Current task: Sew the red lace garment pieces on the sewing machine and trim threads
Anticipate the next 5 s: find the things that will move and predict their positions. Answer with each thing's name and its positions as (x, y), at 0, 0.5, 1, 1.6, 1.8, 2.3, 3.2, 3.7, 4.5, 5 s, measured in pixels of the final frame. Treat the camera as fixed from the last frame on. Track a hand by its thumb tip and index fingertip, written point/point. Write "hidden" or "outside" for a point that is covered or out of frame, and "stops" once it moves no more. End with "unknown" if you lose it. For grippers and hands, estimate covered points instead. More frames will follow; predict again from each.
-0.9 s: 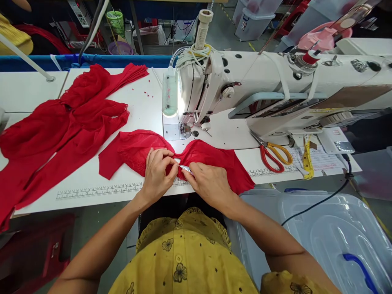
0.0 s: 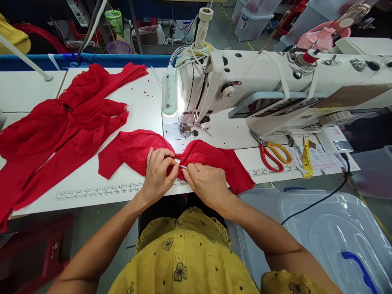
red lace bra: (178, 161) (178, 160) (178, 162) (178, 163) (177, 163) (177, 163) (171, 163) (124, 186) (132, 148) (146, 140)
pink thread snips: (185, 168) (191, 164) (190, 167) (188, 170) (188, 170) (186, 168) (188, 156) (154, 159) (207, 145) (225, 140)
left hand: (176, 164)/(176, 168) (175, 163)/(176, 166) (174, 163)/(174, 167) (175, 163)/(176, 168) (175, 163)/(175, 168) (175, 163)/(175, 167) (165, 172)/(166, 171) (65, 156)/(76, 159) (164, 172)/(175, 167) (173, 152)/(179, 146)
right hand: (185, 169)/(194, 176) (182, 166)/(187, 171) (184, 170)/(189, 173) (186, 172)/(195, 176) (186, 170)/(196, 177) (185, 169)/(195, 176) (193, 153)/(184, 154) (140, 163)/(144, 165) (203, 144)/(203, 135) (194, 155)/(180, 153)

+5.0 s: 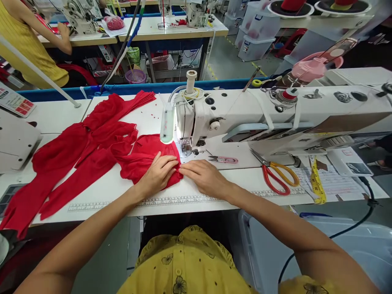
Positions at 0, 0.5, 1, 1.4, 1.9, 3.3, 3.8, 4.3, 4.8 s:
red lace bra: (149, 159) (154, 165) (154, 169) (153, 169) (151, 168) (159, 165) (153, 153) (150, 151) (150, 151)
left hand: (173, 171)/(179, 165) (176, 158)/(168, 158) (180, 165)/(173, 162) (181, 162)/(171, 164) (173, 164)/(180, 166) (180, 161)/(192, 153) (180, 172)/(180, 163) (174, 165)/(178, 164) (167, 167)/(178, 165)
right hand: (193, 174)/(180, 172) (191, 167)/(181, 165) (182, 164)/(181, 158) (181, 163)/(181, 159) (184, 160)/(183, 163) (190, 163)/(184, 156) (192, 165)/(187, 165) (185, 163)/(182, 164) (186, 169)/(181, 165)

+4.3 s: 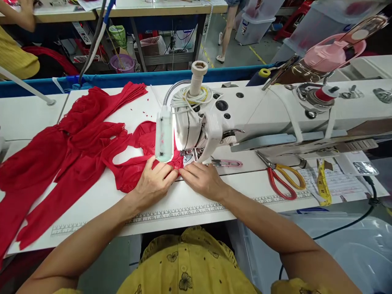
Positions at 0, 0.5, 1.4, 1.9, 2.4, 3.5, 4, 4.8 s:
left hand: (172, 175)/(176, 172) (165, 178)/(176, 174) (164, 185)/(177, 177) (158, 183)/(177, 178) (175, 192)/(180, 173) (172, 186)/(181, 174) (170, 186)/(179, 176) (171, 183)/(177, 177)
right hand: (184, 172)/(181, 172) (185, 179)/(180, 174) (186, 180)/(182, 178) (186, 181)/(181, 179) (186, 181)/(179, 178) (191, 169)/(181, 164) (189, 178)/(182, 175) (188, 178)/(185, 178)

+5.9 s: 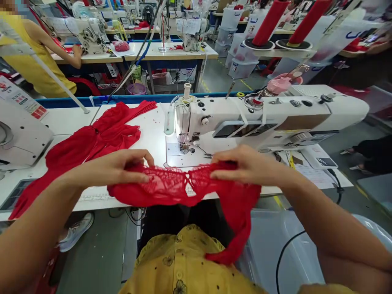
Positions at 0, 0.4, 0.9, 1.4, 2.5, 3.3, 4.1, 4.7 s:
red lace bra: (189, 186) (185, 178) (180, 178) (179, 177) (181, 177) (181, 176) stops
left hand: (148, 176)/(147, 166) (183, 189)/(187, 174) (188, 198)/(190, 181) (191, 202)/(193, 182) (182, 178)/(187, 171) (184, 177)/(187, 170) (183, 173)/(185, 170) (180, 176)/(187, 169)
right hand: (213, 177)/(217, 176) (195, 179)/(192, 176) (190, 166)/(184, 169) (186, 162)/(182, 162) (189, 179)/(187, 160) (193, 171)/(189, 164) (188, 176)/(185, 169) (189, 178)/(188, 168)

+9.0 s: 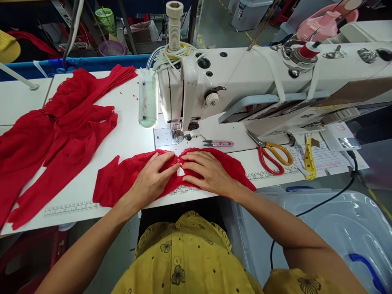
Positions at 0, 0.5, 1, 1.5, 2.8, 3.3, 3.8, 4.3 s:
red lace bra: (175, 173) (175, 173) (176, 174) (176, 175) (178, 176) (180, 176) (176, 176) (141, 197)
left hand: (171, 173)/(180, 167) (168, 170)/(177, 160) (167, 171)/(177, 166) (165, 169)/(184, 166) (183, 166)/(175, 164) (180, 169)/(177, 164) (169, 165)/(169, 170) (143, 198)/(155, 198)
right hand: (184, 178)/(182, 167) (184, 176)/(183, 171) (185, 177)/(183, 171) (185, 177)/(185, 171) (191, 178)/(184, 172) (191, 177)/(185, 173) (199, 169)/(195, 155) (167, 198)/(162, 179)

